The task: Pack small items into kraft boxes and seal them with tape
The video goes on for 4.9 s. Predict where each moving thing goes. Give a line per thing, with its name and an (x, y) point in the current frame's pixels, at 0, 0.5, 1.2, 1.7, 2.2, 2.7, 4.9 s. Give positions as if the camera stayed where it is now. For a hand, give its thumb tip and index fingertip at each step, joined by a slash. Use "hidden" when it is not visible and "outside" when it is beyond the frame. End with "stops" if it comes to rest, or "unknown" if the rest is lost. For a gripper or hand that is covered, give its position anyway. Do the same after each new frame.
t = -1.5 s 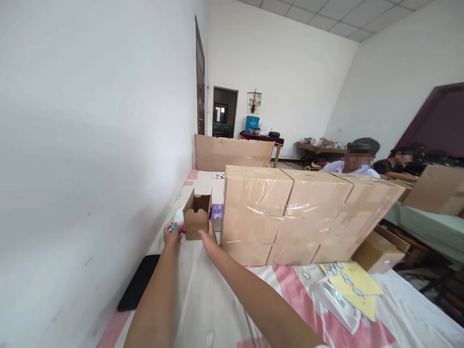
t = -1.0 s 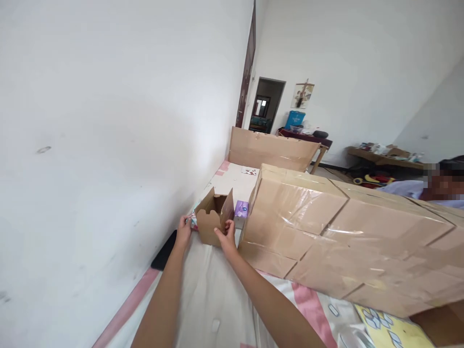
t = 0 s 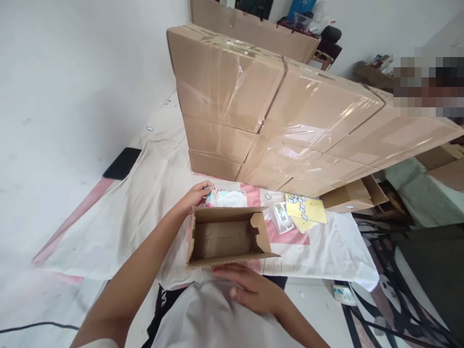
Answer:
small kraft box: (228, 237) (246, 268) (246, 268) (197, 240) (224, 248) (225, 247) (226, 240)
pink and white wipes pack: (226, 199) (245, 220) (245, 274) (250, 284) (215, 237) (219, 240) (234, 222)
left hand: (217, 189)/(211, 190) (216, 182)/(207, 189) (187, 228)/(190, 224) (197, 250)/(200, 227) (201, 268)/(183, 232) (198, 264)/(181, 232) unknown
right hand: (228, 304)/(211, 274) (267, 236)/(250, 216) (273, 280)/(263, 250) (292, 280)/(253, 230) (229, 248)/(224, 227) (235, 235)/(235, 231) (248, 238)/(253, 215)

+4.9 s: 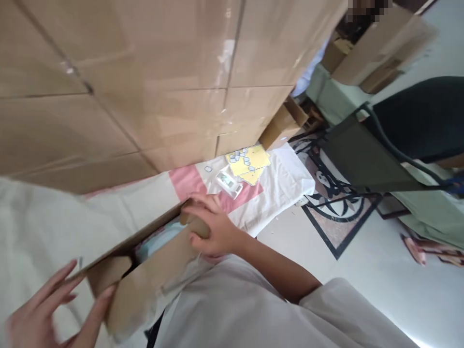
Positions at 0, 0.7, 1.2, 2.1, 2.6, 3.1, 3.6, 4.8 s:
small kraft box: (149, 271) (151, 240) (162, 236) (149, 241) stops
right hand: (189, 237)/(182, 209) (188, 229)/(182, 222) (232, 212)/(224, 205) (235, 179)/(243, 186) (233, 183)/(243, 189) (244, 192)/(252, 198) (240, 188)/(253, 194) (238, 193)/(248, 200)

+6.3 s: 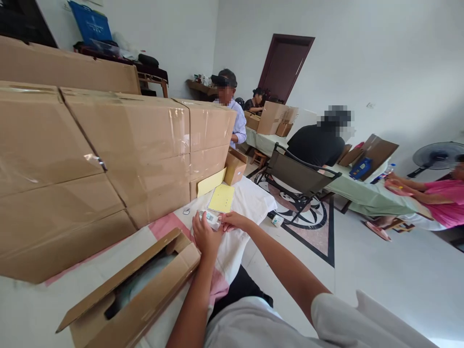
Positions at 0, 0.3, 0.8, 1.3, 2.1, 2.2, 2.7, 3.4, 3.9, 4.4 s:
right hand: (216, 219)/(221, 225) (216, 219)/(221, 226) (218, 221)/(223, 225) (217, 220)/(223, 221) (217, 219)/(219, 221) (217, 219)/(219, 221) (218, 215)/(218, 218) (218, 226)/(219, 224) (219, 225)/(217, 217) (226, 224)/(222, 217)

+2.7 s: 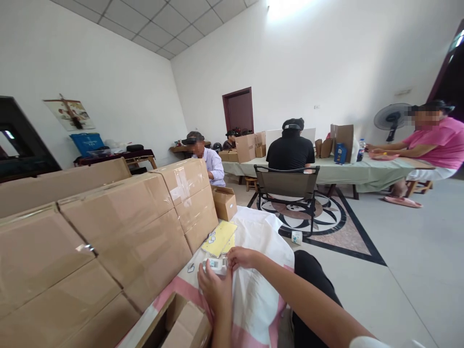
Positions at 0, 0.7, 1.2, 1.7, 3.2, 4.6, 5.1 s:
right hand: (222, 258)/(224, 262) (225, 270)/(226, 267) (226, 269)/(223, 261) (233, 264)/(227, 258) unknown

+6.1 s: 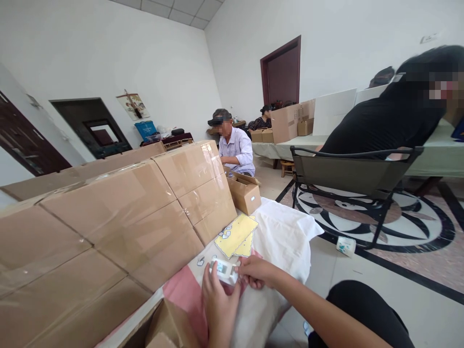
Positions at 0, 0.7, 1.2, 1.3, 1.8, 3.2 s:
small kraft box: (163, 329) (163, 329) (163, 329) (163, 329) (163, 329) outside
left hand: (233, 277)/(215, 262) (235, 279)/(213, 262) (235, 280)/(212, 261) (235, 279)/(212, 261) (236, 279)/(213, 261) outside
right hand: (236, 271)/(243, 277) (238, 274)/(243, 277) (239, 276)/(243, 276) (239, 277)/(243, 277) (233, 262)/(239, 264) outside

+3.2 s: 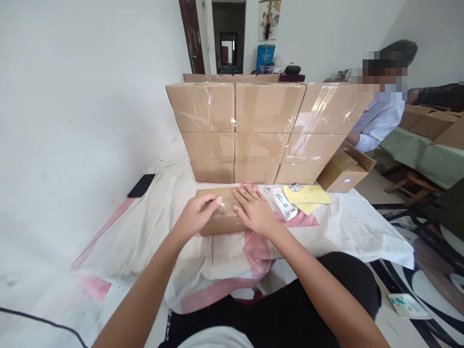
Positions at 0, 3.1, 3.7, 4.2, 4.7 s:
purple tissue pack: hidden hidden hidden (164, 163) (153, 215)
small kraft box: hidden hidden hidden (172, 143) (205, 199)
right hand: (235, 206)/(233, 192) (239, 154)/(232, 149) (165, 152)/(164, 150) (156, 146)/(163, 149) (209, 196)/(222, 200)

